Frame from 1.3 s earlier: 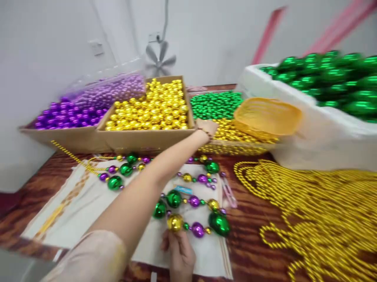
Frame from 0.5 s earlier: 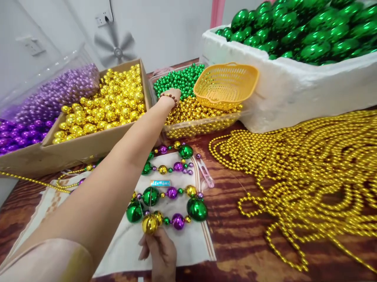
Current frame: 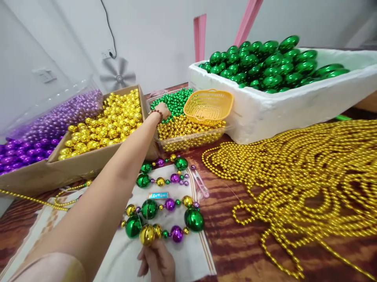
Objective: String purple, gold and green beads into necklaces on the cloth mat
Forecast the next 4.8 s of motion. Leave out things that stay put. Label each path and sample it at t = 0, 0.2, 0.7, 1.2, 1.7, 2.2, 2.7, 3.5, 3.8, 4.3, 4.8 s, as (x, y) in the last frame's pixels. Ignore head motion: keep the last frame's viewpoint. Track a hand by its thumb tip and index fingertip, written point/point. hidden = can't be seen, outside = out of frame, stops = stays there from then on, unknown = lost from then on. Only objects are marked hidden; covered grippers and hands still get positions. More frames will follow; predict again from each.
purple, gold and green bead necklace: (165, 218) (161, 218) (147, 221) (130, 226) (125, 226) (130, 226) (102, 234) (95, 232) (85, 237) (85, 234) (84, 234)
long beading needle: (147, 215) (144, 217) (130, 209) (110, 209) (105, 207) (112, 181) (123, 181) (83, 148) (30, 144) (24, 167) outside
large gold bead: (147, 235) (145, 237) (114, 241) (77, 241) (68, 245) (53, 235) hidden hidden (65, 205) (53, 221) (27, 234)
small green bead: hidden hidden (114, 173) (96, 187) (94, 190) hidden hidden hidden hidden hidden hidden
right hand: (148, 243)/(140, 253) (147, 243)/(140, 253) (134, 247)/(130, 247) (119, 241)/(117, 240) (115, 242)/(114, 239) (112, 220)/(130, 193) (112, 186)/(121, 184) (76, 164)/(98, 165) (30, 164)/(60, 162) (15, 180)/(47, 182) outside/(31, 194)

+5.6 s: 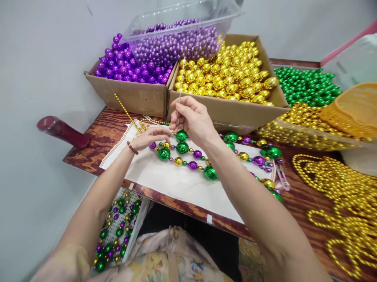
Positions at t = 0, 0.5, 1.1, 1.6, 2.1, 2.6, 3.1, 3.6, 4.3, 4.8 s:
purple, gold and green bead necklace: (199, 162) (199, 160) (195, 159) (191, 159) (199, 163) (194, 163) (194, 159) (198, 161) stops
long beading needle: (181, 82) (205, 62) (175, 88) (170, 97) (174, 111) (202, 117) (267, 192) hidden hidden hidden
left hand: (167, 138)/(172, 136) (159, 131)/(158, 132) (149, 125)/(148, 126) (148, 126)/(147, 127) (146, 127)/(145, 127) (143, 126)/(142, 127) (141, 128)/(140, 129) (141, 127)/(138, 128) (131, 126)/(128, 127) (121, 125)/(117, 131)
right hand: (173, 100)/(175, 106) (190, 85)/(192, 92) (170, 103)/(172, 110) (167, 114)/(168, 118) (169, 124)/(170, 128) (195, 132)/(194, 135) (259, 202)/(254, 201) (237, 210)/(229, 207) (231, 204)/(226, 203) (229, 204)/(227, 204)

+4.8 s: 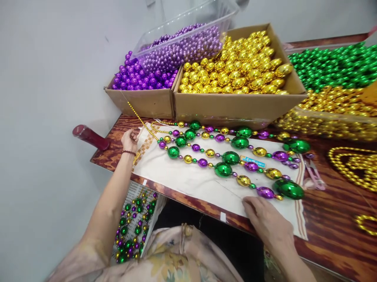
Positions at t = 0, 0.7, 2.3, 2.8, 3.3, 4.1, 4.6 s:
left hand: (135, 129)/(132, 134) (135, 142)/(132, 142) unknown
right hand: (246, 202)/(244, 203) (246, 201)/(243, 202) (351, 273)/(324, 269) unknown

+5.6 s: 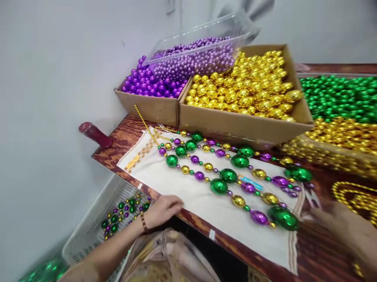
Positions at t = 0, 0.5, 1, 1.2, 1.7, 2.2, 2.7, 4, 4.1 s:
purple, gold and green bead necklace: (212, 176) (212, 176) (212, 176) (212, 176) (206, 172) (215, 176) (220, 176) stops
pink thread snips: hidden hidden (220, 147) (176, 129) (176, 133) (170, 147) (145, 163) stops
left hand: (181, 205)/(185, 206) (135, 144)/(136, 143) (130, 130)/(128, 130) (134, 113)/(134, 112) (134, 105)/(133, 106) (129, 166)/(130, 168) (131, 179)/(134, 180) (134, 178)/(136, 179) (134, 177)/(136, 178)

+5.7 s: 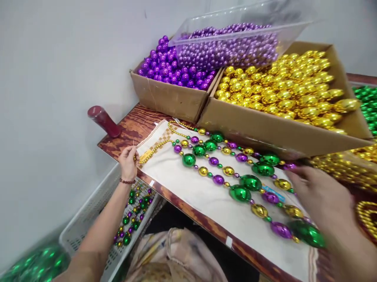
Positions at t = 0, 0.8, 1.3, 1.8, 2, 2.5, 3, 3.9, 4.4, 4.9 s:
purple, gold and green bead necklace: (230, 179) (233, 173) (232, 179) (247, 188) (249, 186) (237, 182) (215, 174) (209, 176) (212, 179) (215, 179)
large gold bead: (184, 143) hidden hidden (231, 160) (226, 158) (212, 156) hidden hidden hidden hidden
left hand: (137, 148)/(136, 149) (136, 116)/(133, 118) unknown
right hand: (281, 172)/(273, 173) (168, 138)/(165, 140) (176, 122)/(176, 119) (244, 132)/(244, 126) (245, 136)/(242, 128) (200, 125)/(195, 117) (164, 119)/(160, 115) (168, 131)/(166, 131) (177, 150)/(177, 155) (173, 155)/(171, 156)

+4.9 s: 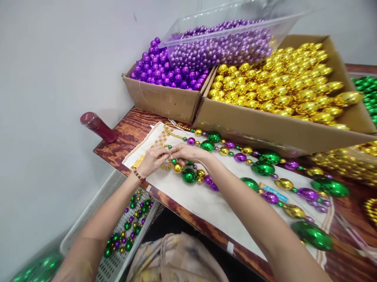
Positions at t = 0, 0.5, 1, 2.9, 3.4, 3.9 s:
purple, gold and green bead necklace: (211, 183) (225, 182) (212, 182) hidden hidden hidden
right hand: (168, 159)/(167, 160) (170, 164)/(171, 168) (171, 160)/(172, 161) unknown

